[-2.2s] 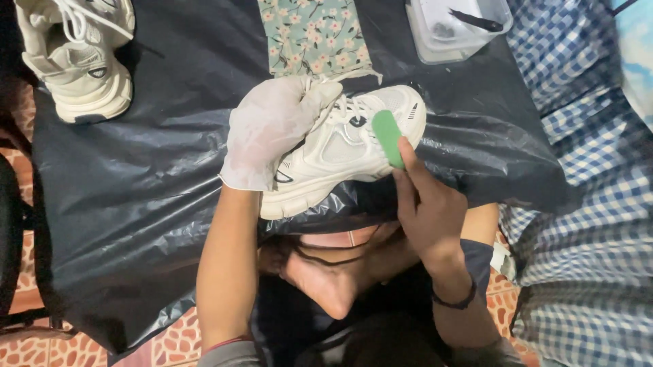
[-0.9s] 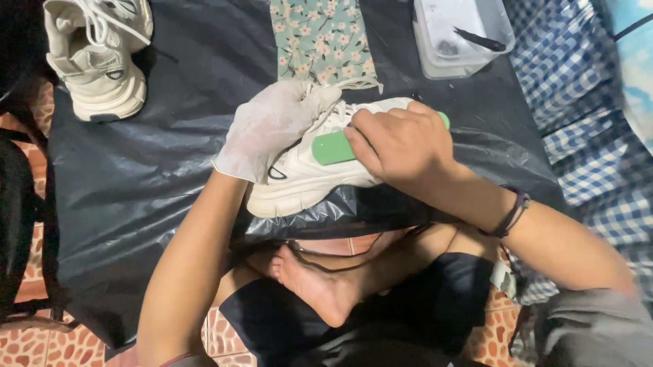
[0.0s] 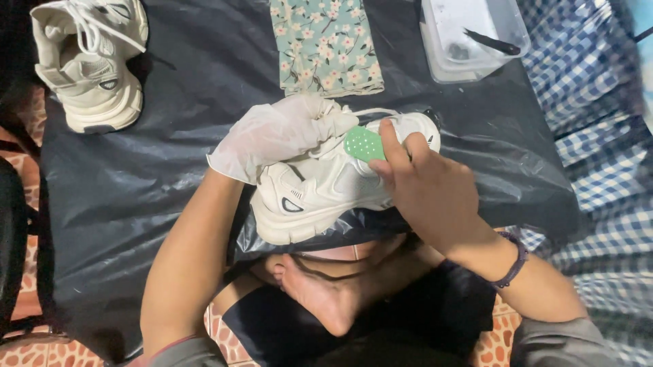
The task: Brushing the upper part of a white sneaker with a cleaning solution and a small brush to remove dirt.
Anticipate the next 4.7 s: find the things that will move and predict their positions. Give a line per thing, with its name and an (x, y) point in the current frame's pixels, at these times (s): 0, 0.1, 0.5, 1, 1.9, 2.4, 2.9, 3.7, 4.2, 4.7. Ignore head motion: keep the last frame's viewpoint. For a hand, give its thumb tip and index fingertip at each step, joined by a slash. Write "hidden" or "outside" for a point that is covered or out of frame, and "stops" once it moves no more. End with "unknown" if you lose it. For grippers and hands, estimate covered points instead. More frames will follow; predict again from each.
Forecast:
green scrub brush: (375, 150) (359, 159) (350, 165) (354, 164) (354, 185) (350, 198) (346, 165) (353, 156) (363, 178) (365, 187)
left hand: (342, 125)/(334, 142) (342, 129)/(338, 142) (342, 126)/(334, 143) (341, 126)/(331, 147) (344, 125)/(329, 149) (345, 124)/(326, 150) (337, 124)/(336, 139) (336, 124)/(336, 133) (317, 187)/(354, 123) (324, 175)/(346, 146)
right hand: (379, 163)/(387, 121) (364, 171)/(368, 132) (355, 182)/(359, 142) (356, 180)/(365, 140) (358, 204)/(355, 166) (359, 218)/(347, 180) (347, 174)/(352, 135) (353, 169)/(357, 131) (366, 197)/(368, 157) (367, 205)/(371, 168)

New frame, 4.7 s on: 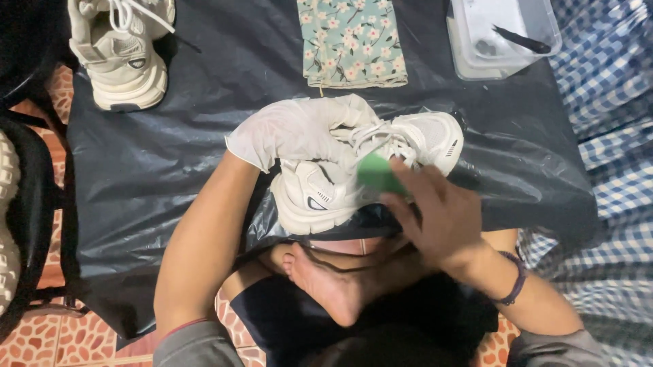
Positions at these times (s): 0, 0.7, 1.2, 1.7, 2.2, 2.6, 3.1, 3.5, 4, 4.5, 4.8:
green scrub brush: (387, 177) (396, 168) (379, 183) (380, 187) (366, 204) (375, 196) (369, 197) (372, 182) (366, 198) (366, 196) (366, 176)
left hand: (345, 163)/(370, 135) (357, 171)/(374, 135) (353, 172)/(367, 142) (358, 171)/(366, 141) (349, 172)/(355, 144) (314, 180)/(322, 158) (289, 194)/(301, 173) (285, 203)/(299, 182) (286, 208)/(303, 188) (285, 209)/(305, 188) (332, 189)/(362, 158)
right hand: (387, 195)/(395, 158) (390, 186)/(406, 153) (373, 201)/(381, 167) (373, 201)/(386, 169) (360, 218)/(374, 188) (369, 211)/(380, 177) (365, 216)/(374, 183) (370, 196)/(376, 165) (362, 215)/(373, 182) (360, 211)/(373, 181) (360, 194)/(373, 161)

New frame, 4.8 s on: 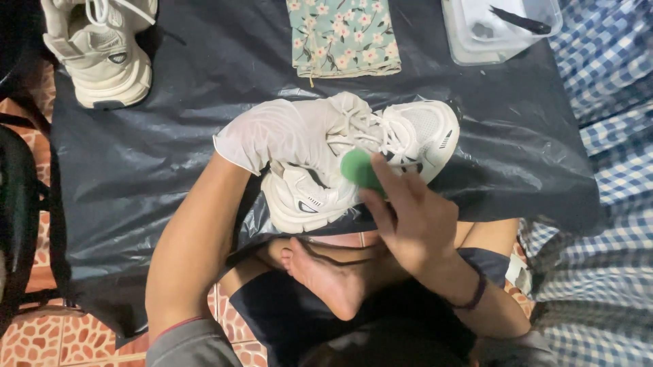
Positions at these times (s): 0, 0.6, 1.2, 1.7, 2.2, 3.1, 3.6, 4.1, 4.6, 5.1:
green scrub brush: (366, 174) (366, 208) (370, 176) (364, 165) (375, 174) (355, 195) (370, 169) (368, 173) (369, 182) (367, 194)
left hand: (330, 188)/(361, 154) (333, 181)/(365, 150) (332, 197)/(354, 156) (335, 186)/(368, 148) (321, 182)/(335, 155) (326, 172)/(337, 144) (334, 182)/(337, 155) (340, 192)/(333, 164) (336, 185)/(327, 159) (329, 180)/(337, 155)
right hand: (360, 193)/(373, 158) (360, 226)/(371, 190) (364, 197)/(377, 163) (362, 186)/(372, 149) (375, 194)/(383, 156) (350, 213)/(363, 176) (364, 188)/(376, 152) (363, 193)/(372, 153) (363, 204)/(371, 166) (361, 217)/(372, 179)

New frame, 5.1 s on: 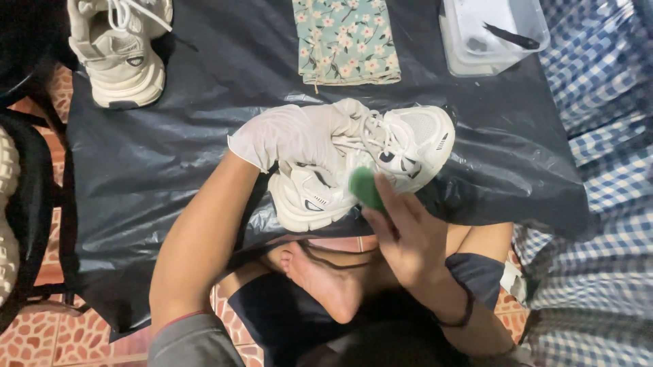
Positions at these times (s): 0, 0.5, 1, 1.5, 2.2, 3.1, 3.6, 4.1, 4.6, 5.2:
white sneaker: (357, 164) (357, 168) (360, 167) (360, 166) (359, 165) (355, 167) (361, 168) (364, 167) (372, 170) (369, 163)
green scrub brush: (369, 192) (362, 205) (359, 212) (363, 209) (376, 167) (369, 183) (397, 178) (402, 183) (407, 187) (399, 189)
left hand: (334, 179)/(341, 156) (337, 179)/(343, 154) (338, 183)/(351, 159) (333, 176)/(335, 151) (301, 181)/(314, 160) (331, 186)/(365, 143) (338, 190)/(372, 143) (348, 186)/(374, 119) (373, 140)/(382, 129) (380, 144)/(370, 124)
right hand: (363, 213)/(375, 178) (357, 225)/(367, 193) (354, 231)/(366, 199) (364, 225)/(374, 193) (375, 184)/(379, 150) (366, 200)/(372, 172) (392, 194)/(403, 165) (397, 198)/(407, 166) (405, 210)/(416, 171) (391, 212)/(403, 183)

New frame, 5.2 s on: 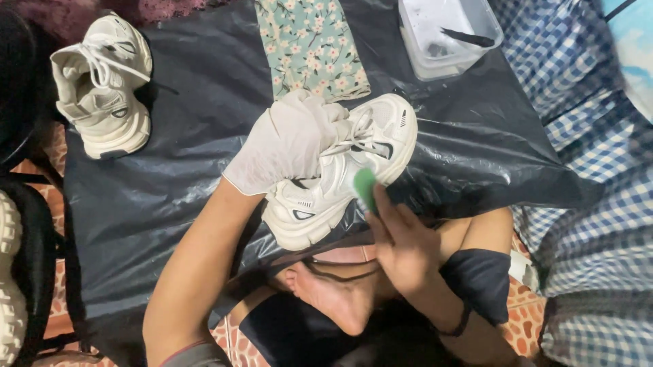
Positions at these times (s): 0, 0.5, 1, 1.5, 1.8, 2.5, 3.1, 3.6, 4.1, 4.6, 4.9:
white sneaker: (341, 173) (345, 169) (345, 167) (344, 169) (345, 168) (343, 164) (335, 168) (331, 162) (327, 171) (326, 162) (331, 157)
green scrub brush: (369, 194) (378, 181) (384, 167) (400, 153) (351, 201) (402, 151) (360, 187) (371, 171) (386, 169) (353, 183) (360, 173)
left hand: (349, 154)/(336, 137) (345, 155)/(334, 133) (334, 159)/(328, 134) (339, 167)/(339, 133) (336, 165)/(333, 134) (331, 167)/(332, 130) (328, 143)/(336, 121) (326, 131)/(325, 117) (319, 141)/(321, 126) (319, 132)/(318, 117) (322, 133)/(327, 116)
right hand: (366, 217)/(372, 187) (375, 204)/(383, 178) (378, 189)/(384, 162) (398, 173)/(401, 142) (348, 226)/(351, 197) (398, 173)/(405, 145) (364, 212)/(366, 180) (375, 196)/(374, 169) (383, 190)/(390, 161) (357, 203)/(356, 177) (365, 200)/(363, 169)

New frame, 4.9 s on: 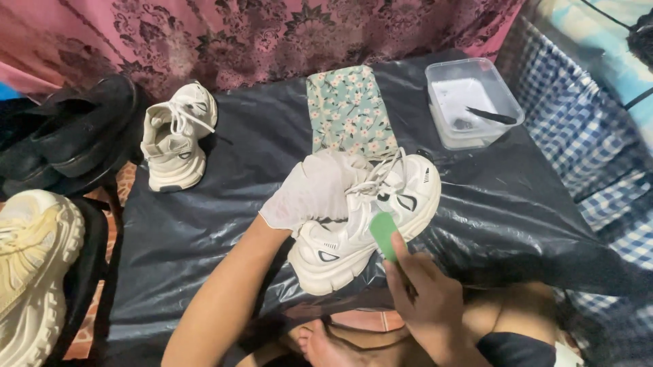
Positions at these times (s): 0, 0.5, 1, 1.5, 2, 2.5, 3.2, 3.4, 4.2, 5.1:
white sneaker: (364, 222) (360, 227) (362, 226) (366, 225) (366, 223) (362, 226) (365, 229) (365, 229) (344, 207) (339, 205)
green scrub brush: (389, 241) (391, 240) (406, 226) (395, 233) (386, 239) (373, 253) (382, 246) (406, 233) (340, 218) (341, 217)
left hand: (358, 200)/(365, 187) (350, 202)/(356, 189) (355, 204)/(361, 192) (358, 205)/(368, 186) (357, 218)/(361, 188) (356, 218)/(357, 193) (357, 221)/(358, 191) (359, 222)/(362, 194) (352, 173)/(345, 177) (337, 187)/(339, 176)
right hand: (391, 267)/(392, 237) (392, 261)/(397, 236) (404, 248)/(411, 223) (396, 258)/(399, 228) (385, 260)/(386, 232) (376, 274)/(377, 252) (381, 268)/(382, 243) (407, 255)/(408, 233) (344, 202)/(368, 202) (344, 193)/(371, 195)

